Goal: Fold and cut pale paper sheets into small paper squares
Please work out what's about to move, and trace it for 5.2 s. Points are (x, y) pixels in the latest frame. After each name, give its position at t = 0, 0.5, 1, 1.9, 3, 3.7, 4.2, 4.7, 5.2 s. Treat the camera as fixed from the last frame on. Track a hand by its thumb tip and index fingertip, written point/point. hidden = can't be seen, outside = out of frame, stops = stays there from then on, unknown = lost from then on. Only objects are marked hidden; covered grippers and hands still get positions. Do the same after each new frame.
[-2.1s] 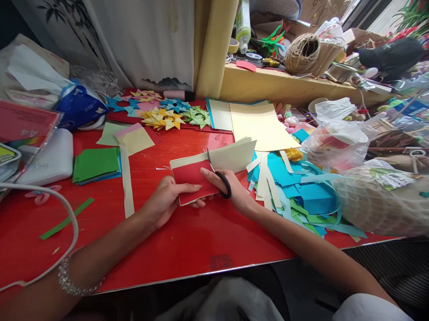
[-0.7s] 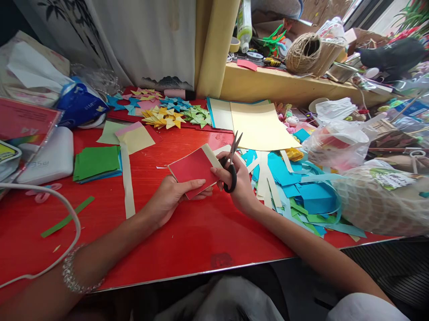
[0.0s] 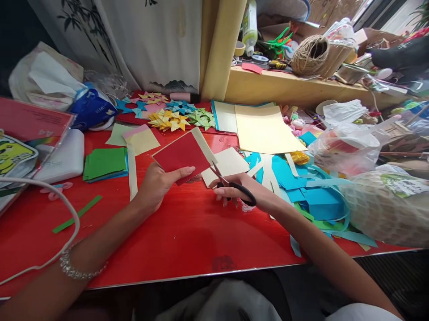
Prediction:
red paper square: (182, 158) (186, 161) (184, 161) (187, 165) (188, 167) (190, 169) (191, 171) (192, 172) (194, 175)
stack of pale paper squares: (202, 144) (206, 148) (206, 147) (207, 152) (208, 154) (208, 156) (208, 158) (208, 159) hidden
left hand: (196, 168)/(193, 170) (201, 170)/(198, 171) (200, 171)/(197, 174) (200, 174)/(198, 183) (201, 177)/(201, 184) (202, 178)/(201, 187) (203, 180)/(202, 189) (204, 181)/(203, 191) (206, 184)/(204, 192)
right hand: (215, 191)/(213, 194) (211, 193)/(207, 191) (210, 191)/(222, 200) (208, 191)/(212, 197) (214, 190)/(218, 197) (209, 190)/(213, 195) (210, 191)/(211, 193) (214, 193)/(205, 170) (215, 194)/(206, 173)

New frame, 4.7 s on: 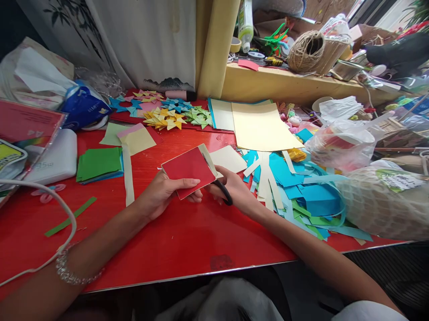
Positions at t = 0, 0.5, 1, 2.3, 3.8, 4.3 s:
red paper square: (188, 171) (190, 174) (192, 176) (194, 181) (187, 172) (188, 173)
narrow pale paper offcut strips: (209, 160) (210, 161) (212, 162) (215, 166) hidden (310, 173)
left hand: (200, 180)/(200, 190) (202, 183)/(201, 191) (203, 185)/(202, 196) (207, 190)/(204, 196) (200, 179)/(200, 182) (201, 181)/(200, 183)
right hand: (211, 192)/(202, 169) (212, 193)/(202, 171) (209, 190)/(204, 164) (220, 191)/(219, 190) unknown

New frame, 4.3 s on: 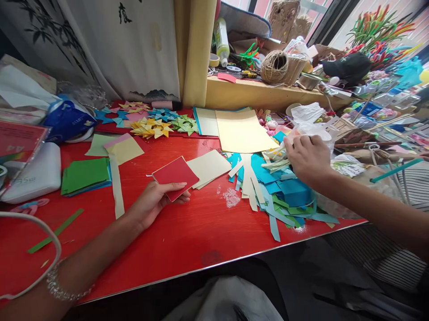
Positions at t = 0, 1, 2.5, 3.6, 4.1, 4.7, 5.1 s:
black-handled scissors: hidden (290, 169) (222, 203) stops
red paper square: (176, 177) (175, 177) (192, 174) (205, 161) (200, 167) (193, 183) (179, 169)
stack of pale paper squares: hidden hidden (178, 185) (108, 146) (83, 176) stops
left hand: (188, 183)/(188, 186) (188, 183)/(188, 185) (180, 167)/(180, 176) (94, 143)/(88, 149) (85, 164)/(60, 173) (181, 164)/(177, 161) (173, 159)/(171, 162)
right hand: (296, 150)/(288, 140) (297, 166)/(292, 159) (201, 173)/(204, 182) (209, 169)/(211, 172) (207, 174)/(211, 179) (202, 178)/(208, 189) (225, 159)/(223, 160)

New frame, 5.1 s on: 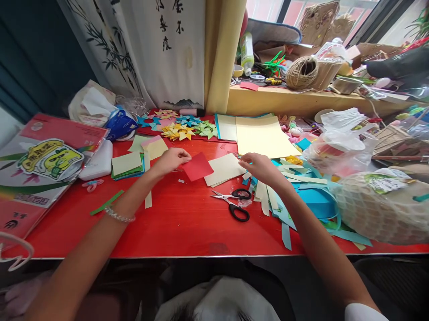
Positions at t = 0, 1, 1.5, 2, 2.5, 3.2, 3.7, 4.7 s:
red paper square: (197, 167) (207, 167) (200, 168) (201, 166) (200, 166) (199, 162) (197, 160) (194, 158)
stack of long pale paper sheets: (224, 169) (228, 156) (217, 157) (217, 159) (216, 159) (208, 148) (210, 164) (208, 148)
left hand: (192, 158)/(191, 160) (210, 161)/(216, 154) (201, 164)/(186, 135) (203, 162)/(199, 144) (203, 165)/(197, 151) (199, 160)/(194, 153) (202, 157)/(196, 146) (198, 156)/(194, 150)
right hand: (240, 161)/(238, 163) (230, 159)/(230, 148) (229, 159)/(224, 151) (229, 161)/(227, 154) (228, 164)/(223, 155) (214, 176)/(218, 151) (224, 169)/(217, 162) (197, 156)/(194, 152)

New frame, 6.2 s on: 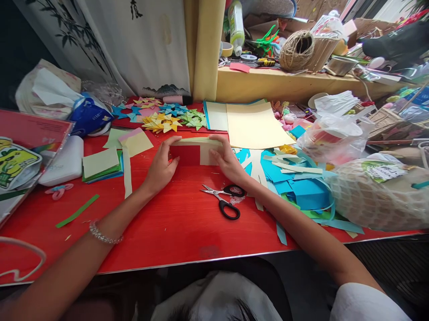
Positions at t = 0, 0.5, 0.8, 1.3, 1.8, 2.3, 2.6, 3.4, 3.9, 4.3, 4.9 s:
red paper square: (186, 155) (186, 155) (186, 155) (188, 155) (188, 155) (186, 154) (187, 156) (187, 150) (195, 149) (195, 150) (187, 153)
stack of long pale paper sheets: (203, 148) (203, 149) (203, 149) (205, 146) (204, 146) (203, 147) (204, 148) (204, 140) (211, 140) (212, 141) (203, 147)
right hand: (213, 151)/(210, 137) (216, 147)/(212, 145) (215, 149)/(213, 145) (217, 149)/(211, 145) (216, 149)/(212, 146) (216, 153)/(215, 145) unknown

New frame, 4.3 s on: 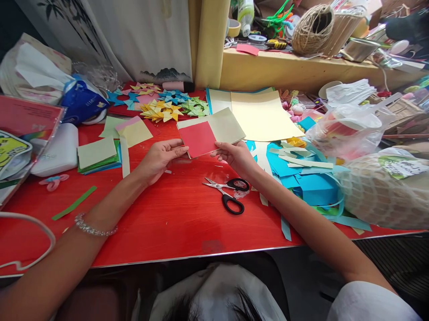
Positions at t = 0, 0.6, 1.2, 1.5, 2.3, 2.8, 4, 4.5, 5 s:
red paper square: (198, 140) (189, 144) stops
stack of long pale paper sheets: (216, 130) (206, 138) stops
left hand: (191, 146)/(194, 145) (183, 147)/(179, 149) (180, 149)/(178, 121) (179, 148)/(178, 121) (180, 146)/(181, 139) (182, 147)/(179, 149) stops
right hand: (215, 143)/(216, 142) (222, 141)/(218, 136) (221, 143)/(216, 137) (221, 142)/(218, 136) (224, 142)/(221, 142) (218, 146)/(217, 132) (218, 151)/(214, 132) (220, 149)/(215, 136) (222, 148)/(218, 139)

